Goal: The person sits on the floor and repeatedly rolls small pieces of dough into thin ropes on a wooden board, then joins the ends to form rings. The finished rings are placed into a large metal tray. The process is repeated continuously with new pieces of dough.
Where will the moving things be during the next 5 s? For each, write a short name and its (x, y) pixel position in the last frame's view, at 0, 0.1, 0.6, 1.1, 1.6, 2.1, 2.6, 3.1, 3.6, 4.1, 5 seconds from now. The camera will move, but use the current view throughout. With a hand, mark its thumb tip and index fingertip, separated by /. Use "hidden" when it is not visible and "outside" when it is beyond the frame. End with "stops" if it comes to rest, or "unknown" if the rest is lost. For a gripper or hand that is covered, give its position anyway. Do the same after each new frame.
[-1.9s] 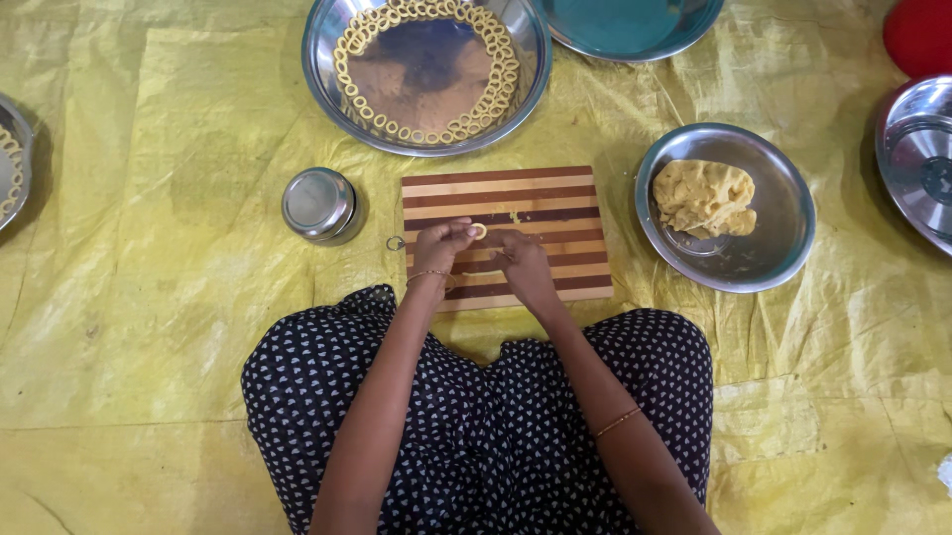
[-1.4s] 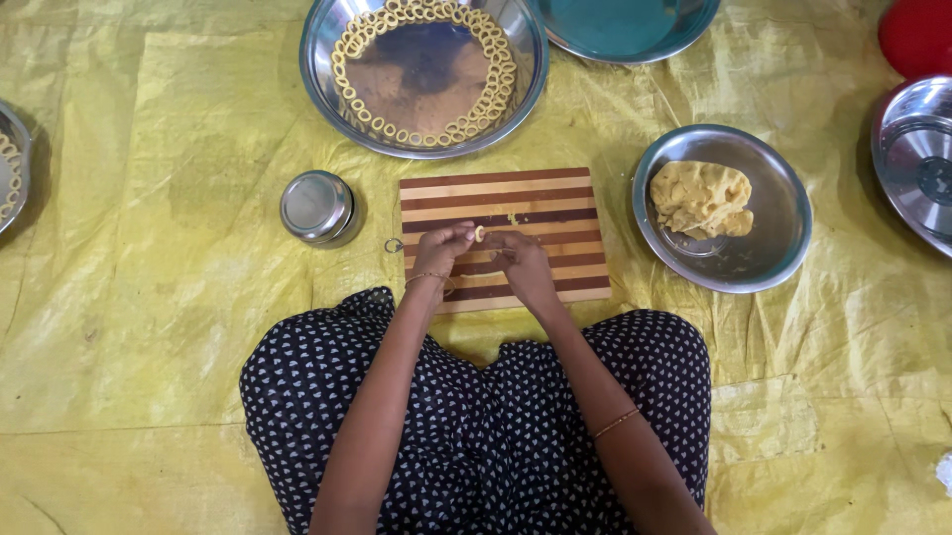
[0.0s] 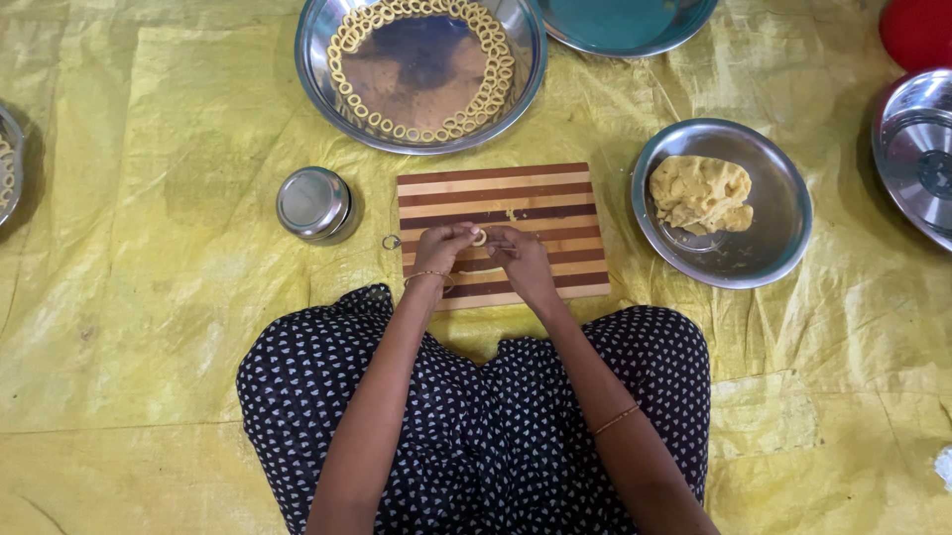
small dough ring: (479, 236) (478, 235) (484, 234) (487, 233) (462, 153) (441, 128) (449, 125) stops
thin dough strand / ring: hidden hidden hidden (489, 268) (489, 268) (489, 268) (489, 268) (489, 268) (503, 274) (528, 260) (523, 265)
left hand: (479, 229)/(480, 236) (477, 228)/(479, 235) (481, 242)/(481, 236) (451, 216)/(453, 208) (436, 201)/(432, 192) (433, 185)/(429, 176) (429, 188)/(426, 179) (439, 194)/(436, 186) (442, 210)/(438, 199) (442, 210)/(440, 200) (444, 200)/(442, 192)
right hand: (488, 250)/(485, 233) (489, 251)/(486, 236) (491, 258)/(482, 238) (491, 251)/(486, 228) (470, 164)/(469, 146) (451, 129)/(434, 114) (446, 130)/(426, 114) (524, 244)/(516, 224) (543, 262)/(539, 259) (552, 238)/(556, 233) (453, 206)/(462, 168)

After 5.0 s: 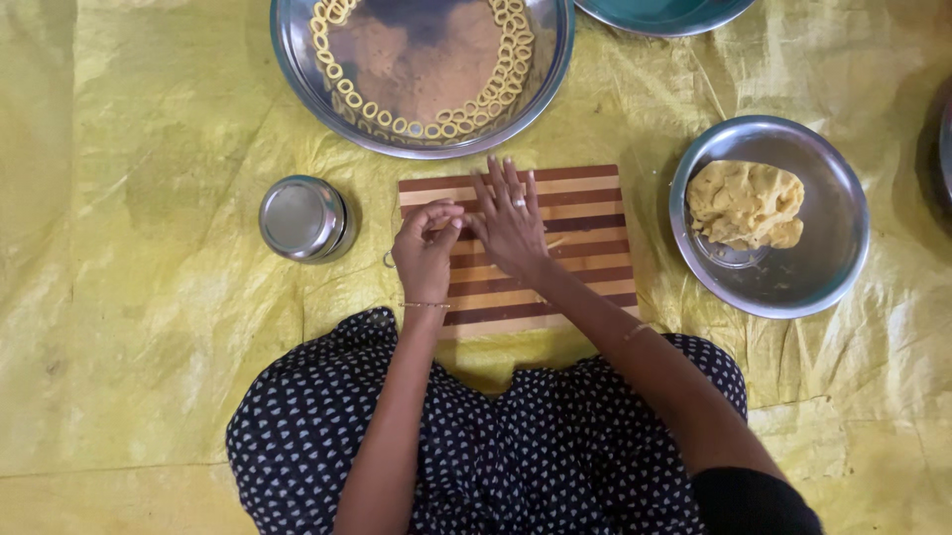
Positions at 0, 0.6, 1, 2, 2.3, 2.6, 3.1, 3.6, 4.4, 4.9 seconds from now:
thin dough strand / ring: (546, 285) (542, 289) (547, 285) (545, 253) (531, 260) (534, 257) (535, 256) (535, 258) (520, 249) (519, 251)
left hand: (460, 220)/(458, 211) (473, 222)/(470, 212) (495, 237)/(500, 231) (522, 269)/(524, 264) (522, 258)/(526, 252) (528, 262)/(529, 256) (531, 264)/(533, 253) (523, 264)/(524, 257) (525, 255)/(524, 245) (521, 249)/(522, 243)
right hand: (467, 216)/(477, 171) (575, 280)/(573, 265) (566, 279)/(561, 277) (564, 264)/(562, 251) (548, 276)/(543, 261) (543, 271)/(545, 257) (549, 265)/(547, 251) (555, 264)/(553, 247) (535, 283)/(533, 272) (538, 279)/(531, 269)

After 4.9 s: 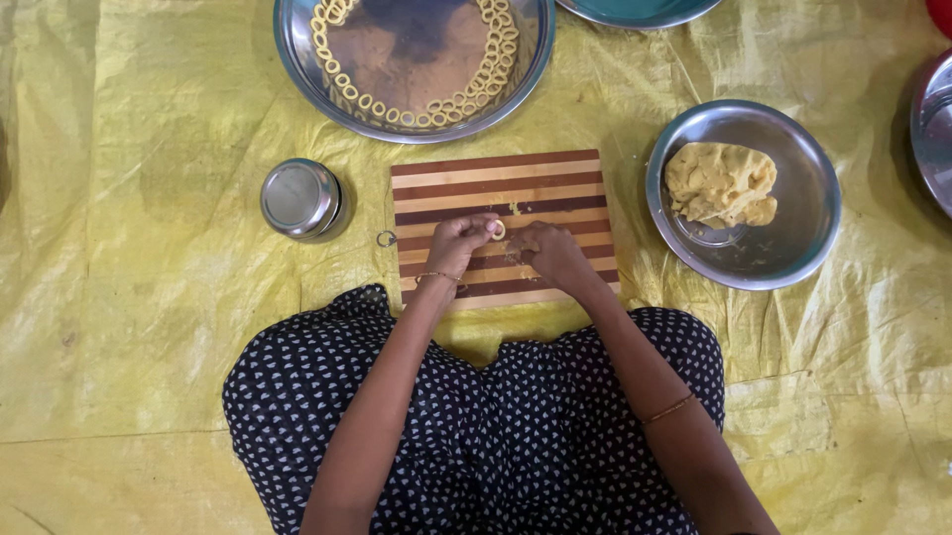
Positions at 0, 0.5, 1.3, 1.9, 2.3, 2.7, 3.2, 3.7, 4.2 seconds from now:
right hand: (515, 255)/(509, 246) (516, 255)/(510, 246) (519, 243)/(510, 235) (520, 244)/(511, 236) (521, 245)/(511, 235) (521, 246)/(511, 235) (521, 246)/(510, 235) (511, 248)/(499, 232) (514, 235)/(510, 226)

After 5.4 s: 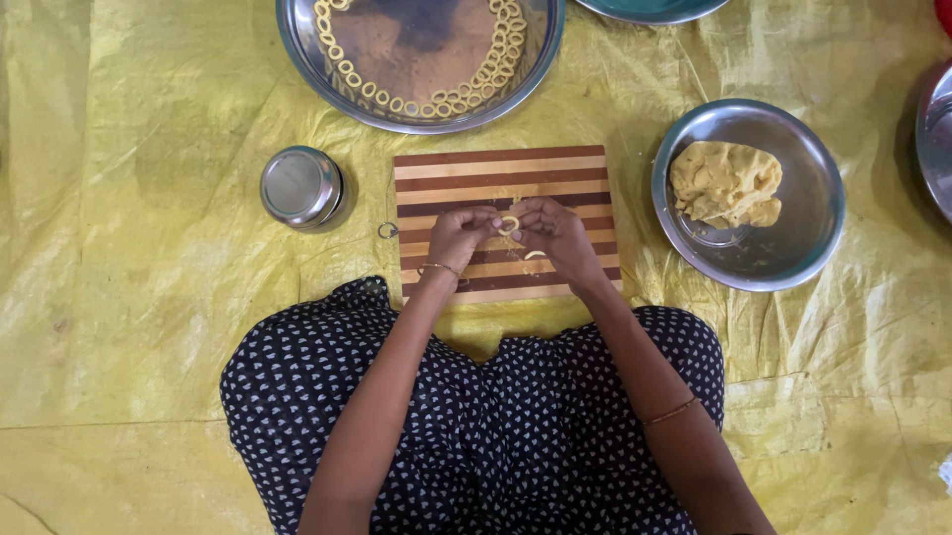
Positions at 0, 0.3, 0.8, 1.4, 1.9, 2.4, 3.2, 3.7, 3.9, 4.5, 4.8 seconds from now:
thin dough strand / ring: (509, 224) (513, 219) (445, 94) (438, 98) (424, 102) stops
left hand: (500, 224)/(500, 217) (486, 212)/(492, 211) (466, 188)/(472, 184) (459, 180)/(465, 174) (454, 183)/(460, 176) (440, 193)/(445, 188) (434, 205)/(439, 201) stops
right hand: (513, 236)/(512, 213) (518, 225)/(518, 207) (452, 108)/(444, 92) (448, 109)/(438, 96) (468, 114)/(462, 101) (767, 235)/(779, 225) (699, 202)/(760, 212) (748, 215)/(748, 216) (748, 222)/(761, 216) (743, 223)/(754, 221) (752, 219)/(753, 218)

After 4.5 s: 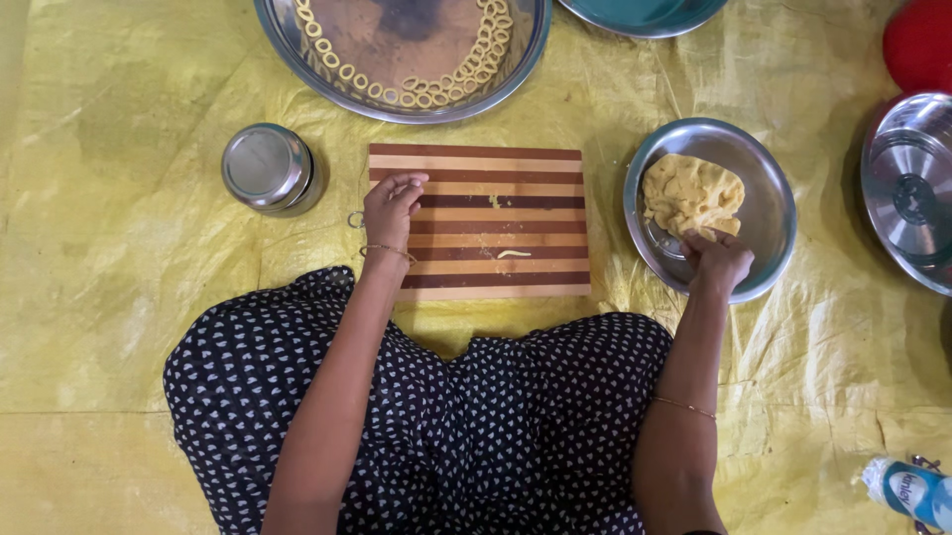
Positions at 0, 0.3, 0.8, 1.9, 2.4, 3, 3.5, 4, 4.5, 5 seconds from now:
small piece of yellow dough: (705, 235) (711, 231) (722, 224) (743, 206) (734, 204) (713, 209) (520, 256) (512, 253) hidden hidden
left hand: (417, 183)/(422, 179) (417, 184)/(420, 179) (417, 182)/(422, 177) (420, 183)/(427, 179) (420, 183)/(426, 178) (420, 184)/(427, 180) (420, 186)/(426, 180) (423, 183)/(429, 180) (418, 259)/(415, 195) (422, 248)/(417, 200)
right hand: (695, 234)/(703, 233) (702, 231)/(703, 230) (729, 227)/(735, 223) (760, 213)/(765, 210) (755, 205)/(759, 204) (727, 212)/(731, 199) (523, 254)/(518, 247) (520, 243)/(519, 241) (484, 225)/(510, 189) (509, 143)/(548, 114)

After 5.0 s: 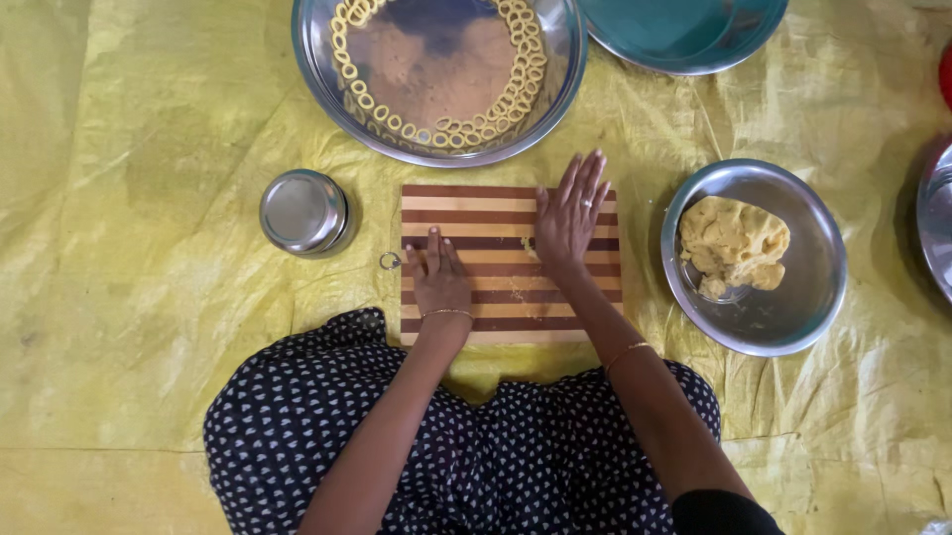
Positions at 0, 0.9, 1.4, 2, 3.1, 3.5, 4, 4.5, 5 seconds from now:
small piece of yellow dough: hidden hidden (526, 241) (552, 319) (528, 245) (530, 300) (553, 257) (551, 243) (535, 299)
left hand: (451, 290)/(448, 241) (482, 342)/(463, 262) (471, 328)/(454, 253) (481, 338)/(464, 261) (479, 329)/(463, 250) (483, 333)/(467, 250) (463, 350)/(465, 249) (461, 346)/(465, 245) (464, 355)/(465, 253)
right hand: (542, 185)/(582, 154) (512, 298)/(553, 271) (539, 158)/(586, 133) (498, 293)/(536, 262) (528, 204)/(559, 175) (518, 306)/(554, 276) (494, 209)/(528, 183) (501, 180)/(534, 158) (505, 300)/(541, 273)

